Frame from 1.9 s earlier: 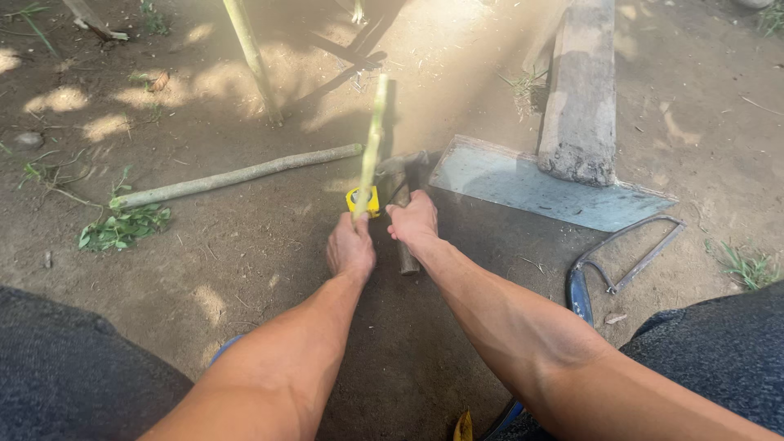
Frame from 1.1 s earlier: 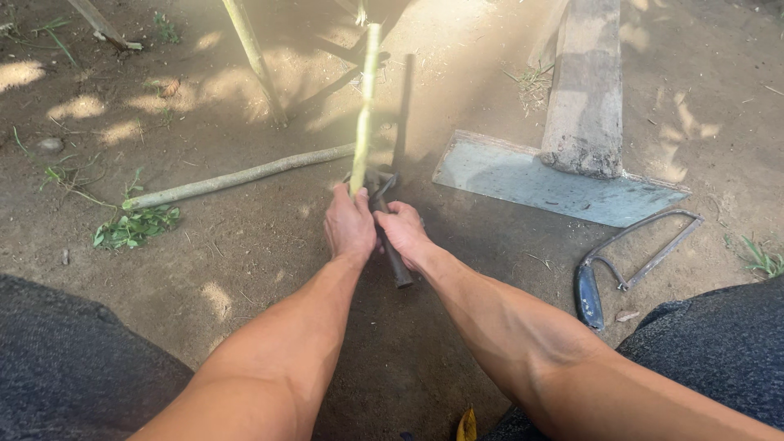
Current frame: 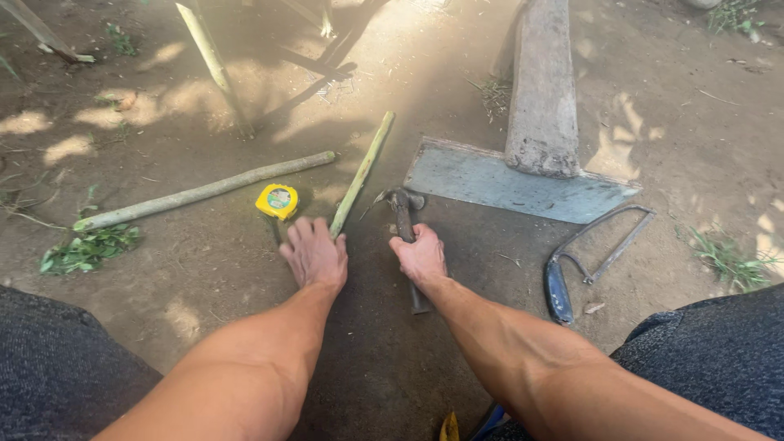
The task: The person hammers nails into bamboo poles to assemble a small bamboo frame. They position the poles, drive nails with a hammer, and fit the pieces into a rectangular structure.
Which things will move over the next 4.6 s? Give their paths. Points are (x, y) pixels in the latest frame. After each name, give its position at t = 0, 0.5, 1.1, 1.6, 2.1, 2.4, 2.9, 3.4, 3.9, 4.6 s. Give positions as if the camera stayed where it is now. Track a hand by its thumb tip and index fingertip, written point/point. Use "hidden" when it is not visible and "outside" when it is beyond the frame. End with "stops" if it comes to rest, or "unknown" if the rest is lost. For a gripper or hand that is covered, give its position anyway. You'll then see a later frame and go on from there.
short green bamboo pole: (363, 175) (363, 164) (381, 178) (368, 297) (383, 302) (389, 320) (377, 330) (376, 329) (381, 337) (379, 337)
claw hammer: (409, 247) (405, 259) (411, 260) (406, 265) (402, 282) (405, 293) (388, 270) (386, 276) stops
small metal nail: hidden hidden hidden hidden (346, 199) (349, 198) (350, 213) (352, 214) (358, 221) (358, 219)
left hand: (342, 236)/(324, 224) (354, 223)/(351, 217) (353, 235)/(346, 228) (351, 349)/(351, 349) (354, 200)/(347, 199) (352, 201)/(349, 200) (352, 211)/(351, 208) (352, 210)/(349, 206) (360, 218)/(356, 213) (357, 218)/(355, 213)
right hand: (394, 240)/(403, 241) (395, 239)/(396, 235) (398, 234)/(401, 248) (374, 243)/(393, 247) (374, 277)/(394, 262) (370, 286)/(399, 276) (370, 243)/(375, 256) (371, 247)/(374, 259) stops

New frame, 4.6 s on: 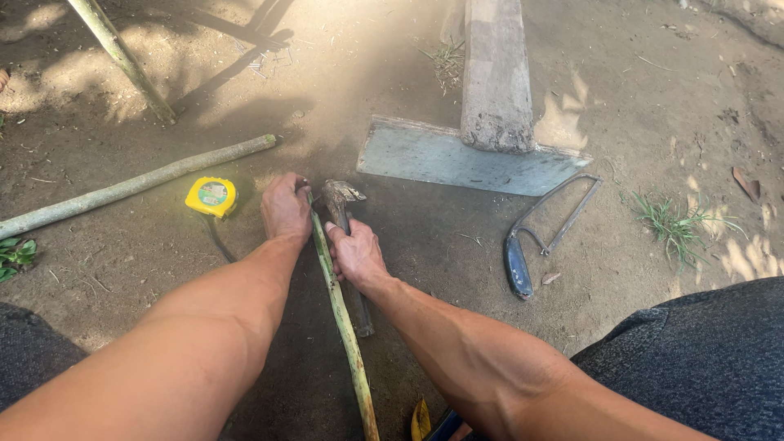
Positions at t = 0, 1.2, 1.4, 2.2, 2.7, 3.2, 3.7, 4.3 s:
claw hammer: (349, 257) (351, 225) (352, 221) (356, 198) (351, 194) (355, 217) (346, 217) (341, 254)
left hand: (306, 189)/(303, 184) (308, 189)/(309, 185) (310, 189)/(309, 186) (312, 190)/(310, 186) (311, 189)/(309, 187) (323, 207)/(298, 183) (307, 192)/(301, 182) (303, 186)/(304, 183)
right hand: (328, 224)/(333, 240) (330, 188)/(337, 212) (331, 181)/(340, 207) (333, 166)/(339, 189) (330, 162)/(336, 186) (328, 177)/(337, 203) (321, 179)/(331, 208) (323, 209)/(329, 230)

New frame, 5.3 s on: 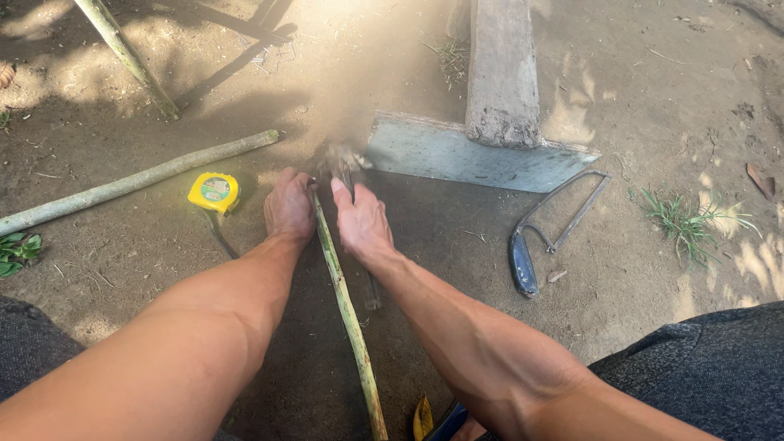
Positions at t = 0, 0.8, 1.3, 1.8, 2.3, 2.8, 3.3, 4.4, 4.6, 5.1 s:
short green bamboo pole: (345, 311) (349, 307) (349, 305) (347, 298) (345, 297) (343, 298) (342, 297) (340, 289) (334, 288) (323, 245)
claw hammer: (356, 224) (360, 216) (361, 214) (365, 171) (368, 163) (361, 176) (373, 193) (381, 204) (376, 224) (393, 249)
left hand: (315, 186)/(312, 184) (318, 184)/(313, 183) (319, 180)/(314, 180) (330, 203)/(308, 196) (330, 202)/(308, 195) (329, 202)/(306, 193) (330, 202)/(305, 193) (326, 196)/(301, 188) (318, 188)/(297, 184) (299, 161)/(280, 165)
right hand: (336, 179)/(346, 205) (329, 170)/(344, 192) (332, 172)/(344, 203) (341, 129)/(342, 154) (339, 126)/(348, 135) (328, 139)/(344, 152) (346, 157)/(357, 178) (352, 186)/(370, 186) (355, 217)/(372, 202) (306, 221)/(309, 236)

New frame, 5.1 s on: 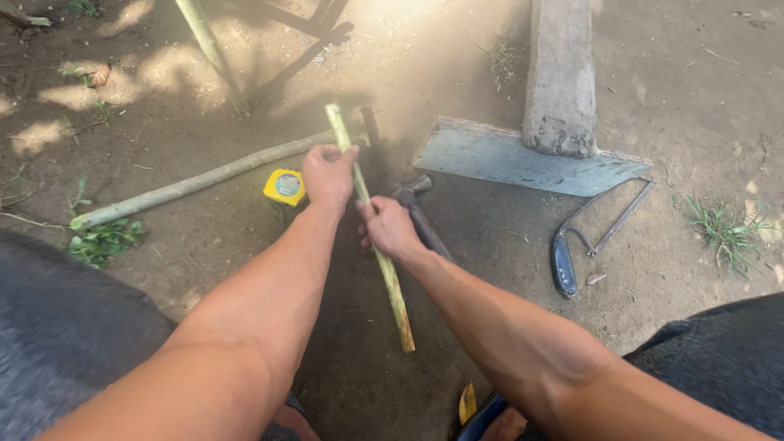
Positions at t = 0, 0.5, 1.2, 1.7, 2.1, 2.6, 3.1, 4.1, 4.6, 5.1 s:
short green bamboo pole: (374, 229) (351, 177) (326, 140) (339, 139) (351, 140) (319, 160) (291, 214) (297, 220) stops
small metal nail: hidden hidden (343, 72) (367, 94) (375, 156) (405, 195) (417, 184) (418, 201) (410, 206) (413, 209)
left hand: (354, 148)/(336, 153) (356, 181)/(359, 181) (328, 132)/(323, 134) (349, 140)/(339, 134) (368, 166)/(356, 154) (359, 186)/(340, 175) (336, 213)/(318, 220) (390, 195)/(389, 186) (406, 203)/(404, 198) (413, 210)/(411, 205)
right hand: (359, 205)/(361, 220) (345, 142)/(353, 162) (344, 86)/(348, 84) (367, 95)/(369, 87) (373, 144)/(369, 146) (404, 188)/(400, 191) (419, 180)/(417, 181) (416, 208)/(415, 207) (418, 222)/(418, 212) (417, 224)/(417, 212)

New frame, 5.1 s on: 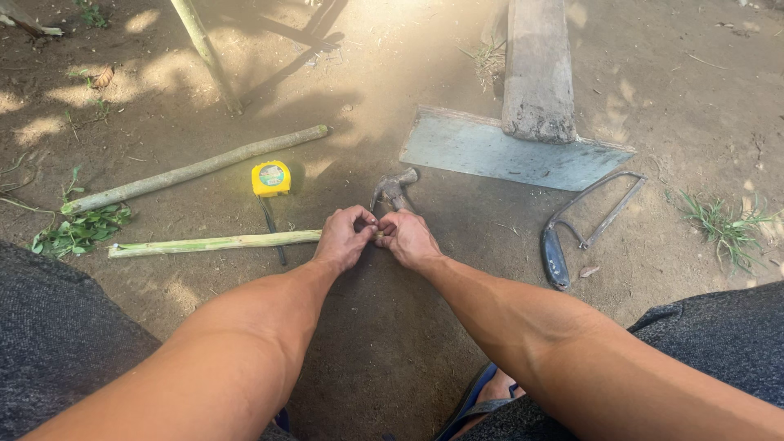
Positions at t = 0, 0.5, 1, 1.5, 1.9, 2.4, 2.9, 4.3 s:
short green bamboo pole: (245, 241) (243, 246) (242, 249) (237, 256) (240, 259) stops
claw hammer: (410, 224) (413, 228) (438, 226) (435, 258) (443, 249) (442, 261) (438, 247) (438, 268)
left hand: (373, 227)/(371, 222) (372, 231)/(372, 226) (375, 237)/(375, 232) (376, 237)/(375, 233) (374, 240)/(375, 236) (380, 241)/(378, 237) (379, 239)/(379, 236) (381, 246)/(379, 240)
right hand: (378, 242)/(378, 230) (401, 228)/(415, 211) (414, 194)/(418, 210) (398, 221)/(420, 244) (406, 214)/(426, 240) (401, 229)/(425, 252) (401, 213)/(420, 234) (402, 232)/(424, 255)

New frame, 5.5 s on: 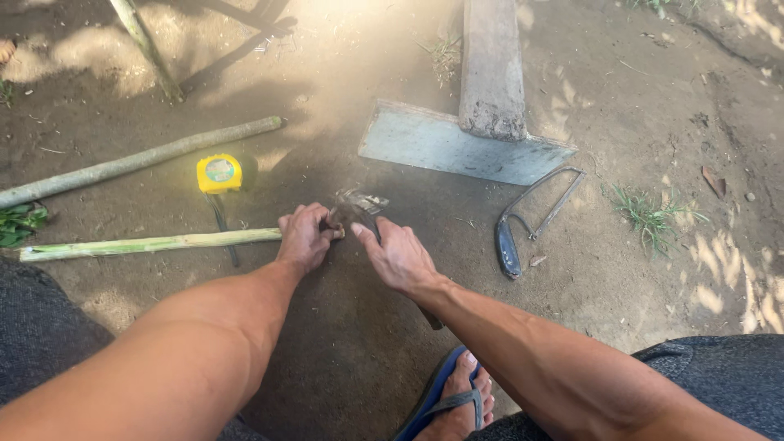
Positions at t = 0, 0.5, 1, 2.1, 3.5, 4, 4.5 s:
short green bamboo pole: (183, 241) (182, 239) (180, 237) (183, 233) (211, 214) (335, 154) (235, 176)
claw hammer: (393, 260) (394, 260) (394, 254) (398, 229) (410, 255) (355, 219) (274, 161)
left hand: (338, 233)/(335, 229) (337, 231)/(335, 226) (338, 234)/(334, 230) (324, 238)/(334, 215) (344, 211)/(340, 194) (371, 107)/(361, 71) (190, 6)/(197, 42)
right hand: (359, 219)/(375, 238) (360, 221)/(380, 246) (362, 216)/(376, 239) (366, 195)/(377, 211) (397, 206)/(400, 234) (329, 191)/(336, 184) (228, 102)/(256, 97)

